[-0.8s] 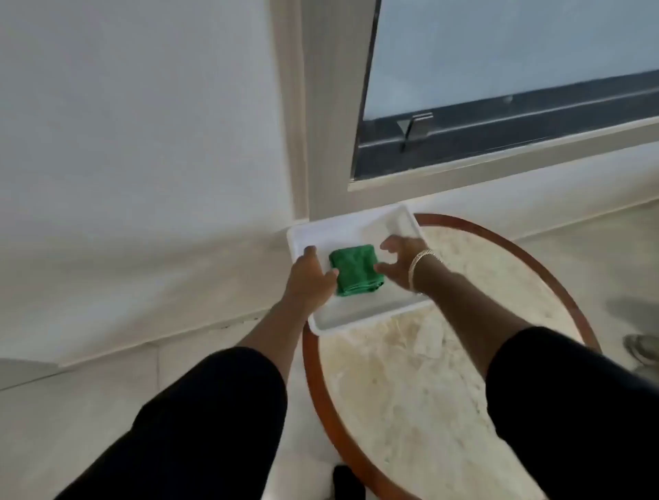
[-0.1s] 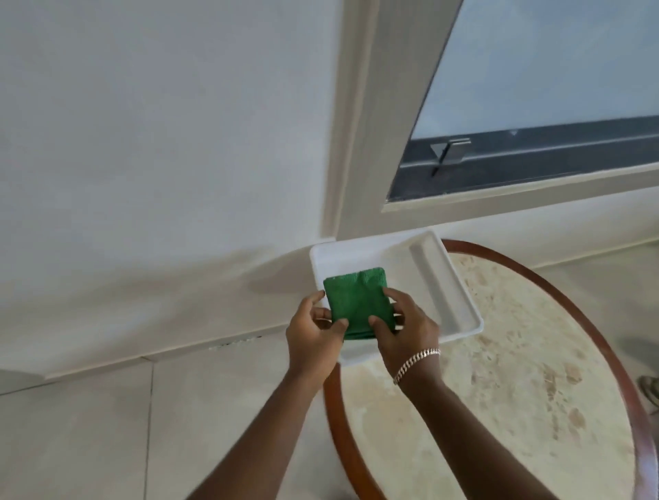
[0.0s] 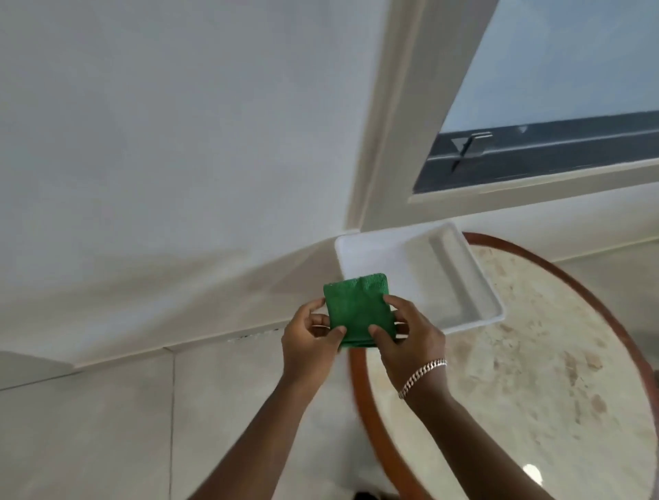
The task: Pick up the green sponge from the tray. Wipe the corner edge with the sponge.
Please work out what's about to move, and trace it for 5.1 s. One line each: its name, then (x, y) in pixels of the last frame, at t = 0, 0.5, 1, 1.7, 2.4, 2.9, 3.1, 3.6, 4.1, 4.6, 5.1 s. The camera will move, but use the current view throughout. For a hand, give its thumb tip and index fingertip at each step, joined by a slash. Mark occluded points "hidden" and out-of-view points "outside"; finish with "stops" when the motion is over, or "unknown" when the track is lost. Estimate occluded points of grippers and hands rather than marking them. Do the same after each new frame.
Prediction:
green folded sponge cloth: (359, 309) (249, 400) (261, 367) (263, 339) (231, 347) (254, 340) (210, 353) (232, 345) (252, 340) (262, 340) (199, 355)
left hand: (341, 331)/(327, 303) (242, 413)/(235, 396) (229, 382)/(231, 370) (227, 374)/(210, 355) (220, 377)/(204, 358) (215, 380)/(198, 361) (214, 380)/(200, 359) (208, 386)/(189, 368) stops
right hand: (375, 329)/(383, 299) (260, 408)/(265, 387) (272, 366)/(274, 356) (257, 345)/(274, 337) (233, 356)/(242, 346) (250, 348)/(264, 340) (212, 365)/(217, 358) (230, 355)/(243, 344) (258, 351)/(262, 344) (266, 346)/(261, 339) (205, 366)/(206, 355)

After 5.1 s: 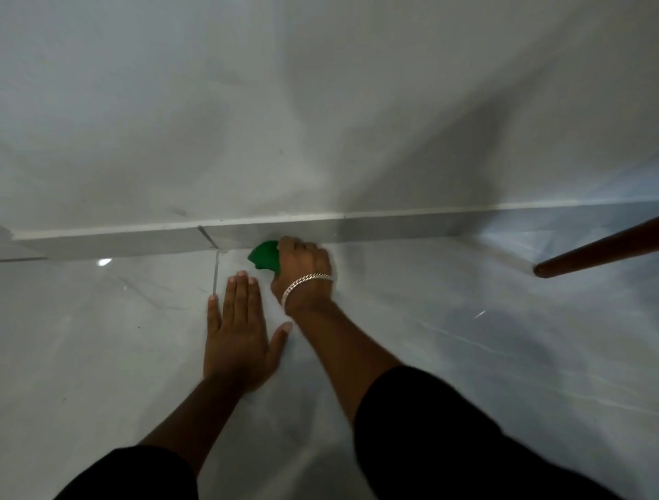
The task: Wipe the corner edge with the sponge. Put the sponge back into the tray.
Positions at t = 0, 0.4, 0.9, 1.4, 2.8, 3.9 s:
green folded sponge cloth: (271, 256) (395, 239) (296, 255) (269, 254) (431, 244) (223, 353)
left hand: (285, 323)/(251, 282) (286, 324)/(251, 281) (287, 322)/(251, 280) (287, 322)/(252, 282) (284, 326)/(250, 283) (206, 311)/(216, 284)
right hand: (280, 282)/(285, 260) (394, 255)/(404, 246) (304, 266)/(301, 254) (272, 276)/(282, 252) (431, 260)/(424, 241) (264, 342)/(265, 227)

